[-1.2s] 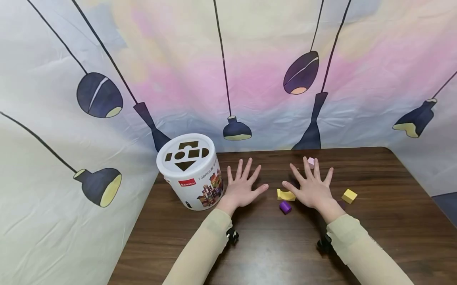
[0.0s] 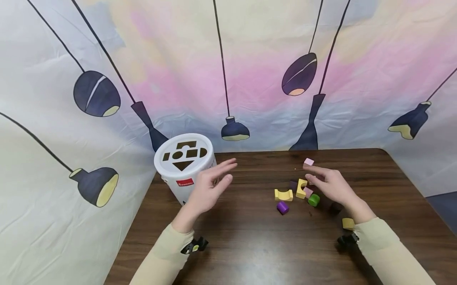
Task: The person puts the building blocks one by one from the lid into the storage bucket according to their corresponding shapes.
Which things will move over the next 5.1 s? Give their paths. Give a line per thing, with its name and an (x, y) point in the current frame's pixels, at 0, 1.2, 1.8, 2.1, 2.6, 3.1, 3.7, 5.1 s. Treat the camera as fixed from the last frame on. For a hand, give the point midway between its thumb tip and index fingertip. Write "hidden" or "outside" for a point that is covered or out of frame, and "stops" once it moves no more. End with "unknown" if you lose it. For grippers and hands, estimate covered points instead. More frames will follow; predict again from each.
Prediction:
dark brown cylinder block: (335, 208) (335, 208) (335, 208) (335, 208) (336, 207) (336, 208) (330, 198) (231, 152)
left hand: (229, 171) (150, 156) (153, 158) stops
right hand: (300, 172) (331, 203) (331, 208) (331, 209) (332, 210) (332, 210) (326, 199) (224, 152)

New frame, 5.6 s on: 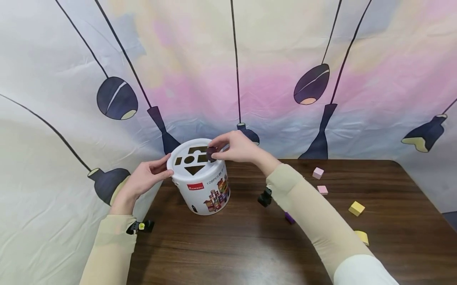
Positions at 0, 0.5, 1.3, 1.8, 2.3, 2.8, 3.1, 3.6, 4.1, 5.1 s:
dark brown cylinder block: (212, 154) (192, 153) (188, 156) (188, 157) hidden hidden hidden hidden hidden hidden
right hand: (204, 151) (184, 151) (180, 155) (181, 156) (182, 156) (191, 151) (212, 148) (260, 161) (295, 185) (320, 208)

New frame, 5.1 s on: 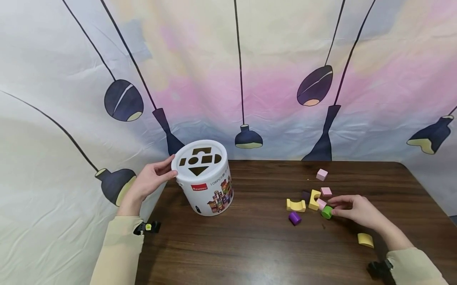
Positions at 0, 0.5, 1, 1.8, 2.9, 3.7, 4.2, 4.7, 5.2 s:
green cylinder block: (327, 212) (327, 212) (328, 213) (329, 214) (324, 202) (278, 179) (248, 159) (226, 146) (213, 147)
right hand: (324, 209) (323, 211) (323, 212) (325, 218) (320, 200) (274, 178) (245, 157) (224, 144) (210, 145)

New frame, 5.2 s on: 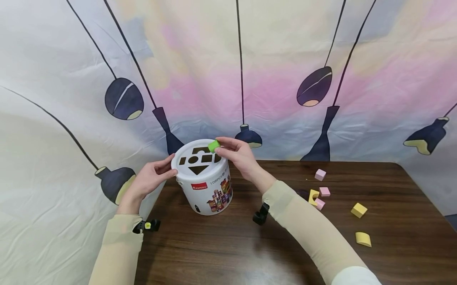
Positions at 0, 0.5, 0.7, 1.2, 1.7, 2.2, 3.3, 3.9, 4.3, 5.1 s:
green cylinder block: (214, 146) (208, 146) (203, 147) (196, 151) (193, 154) (193, 156) hidden hidden hidden hidden
right hand: (210, 144) (203, 144) (198, 145) (187, 149) (185, 152) (184, 154) (186, 156) (186, 153) (194, 149) (236, 149)

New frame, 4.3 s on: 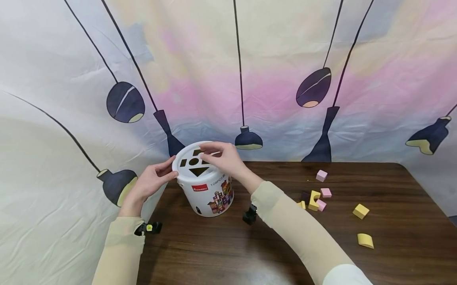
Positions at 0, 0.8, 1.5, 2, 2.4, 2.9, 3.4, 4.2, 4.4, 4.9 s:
right hand: (194, 151) (236, 151) (264, 172) (279, 197) (289, 209) (290, 215) (288, 216) (289, 220) stops

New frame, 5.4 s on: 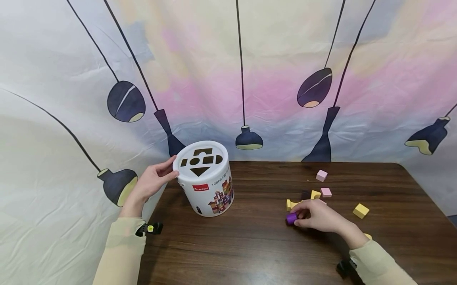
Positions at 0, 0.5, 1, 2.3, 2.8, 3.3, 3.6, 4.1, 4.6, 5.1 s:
purple cylinder block: (292, 219) (287, 213) (273, 197) (218, 147) (204, 148) (197, 154) (196, 155) (195, 156) (195, 158) hidden
right hand: (288, 220) (284, 214) (269, 197) (215, 145) (199, 145) (189, 151) (188, 152) stops

